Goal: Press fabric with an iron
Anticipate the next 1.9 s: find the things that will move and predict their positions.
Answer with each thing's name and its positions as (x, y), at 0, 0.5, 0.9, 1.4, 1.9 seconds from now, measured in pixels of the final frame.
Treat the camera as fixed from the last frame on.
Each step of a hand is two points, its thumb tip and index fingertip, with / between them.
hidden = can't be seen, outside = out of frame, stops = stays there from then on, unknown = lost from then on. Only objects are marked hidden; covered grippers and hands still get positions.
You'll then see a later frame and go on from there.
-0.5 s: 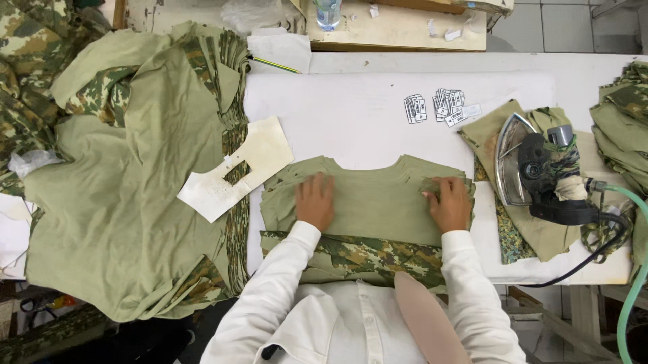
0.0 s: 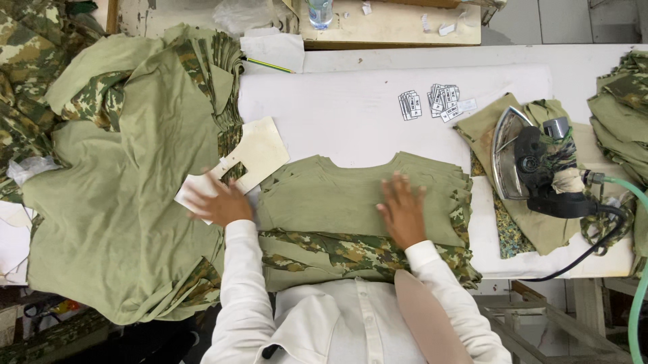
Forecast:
cream neckline template with rectangular cutout: (234, 169) (281, 136) (391, 211) (375, 214) (374, 214)
left hand: (231, 180)/(205, 171) (267, 164)/(263, 150) (327, 202)/(325, 191) (349, 221)/(347, 197) (358, 237)/(355, 207)
right hand: (379, 202)/(383, 180) (344, 274)/(323, 276) (355, 278)/(345, 269) (397, 224)/(421, 206) (399, 223)/(412, 199)

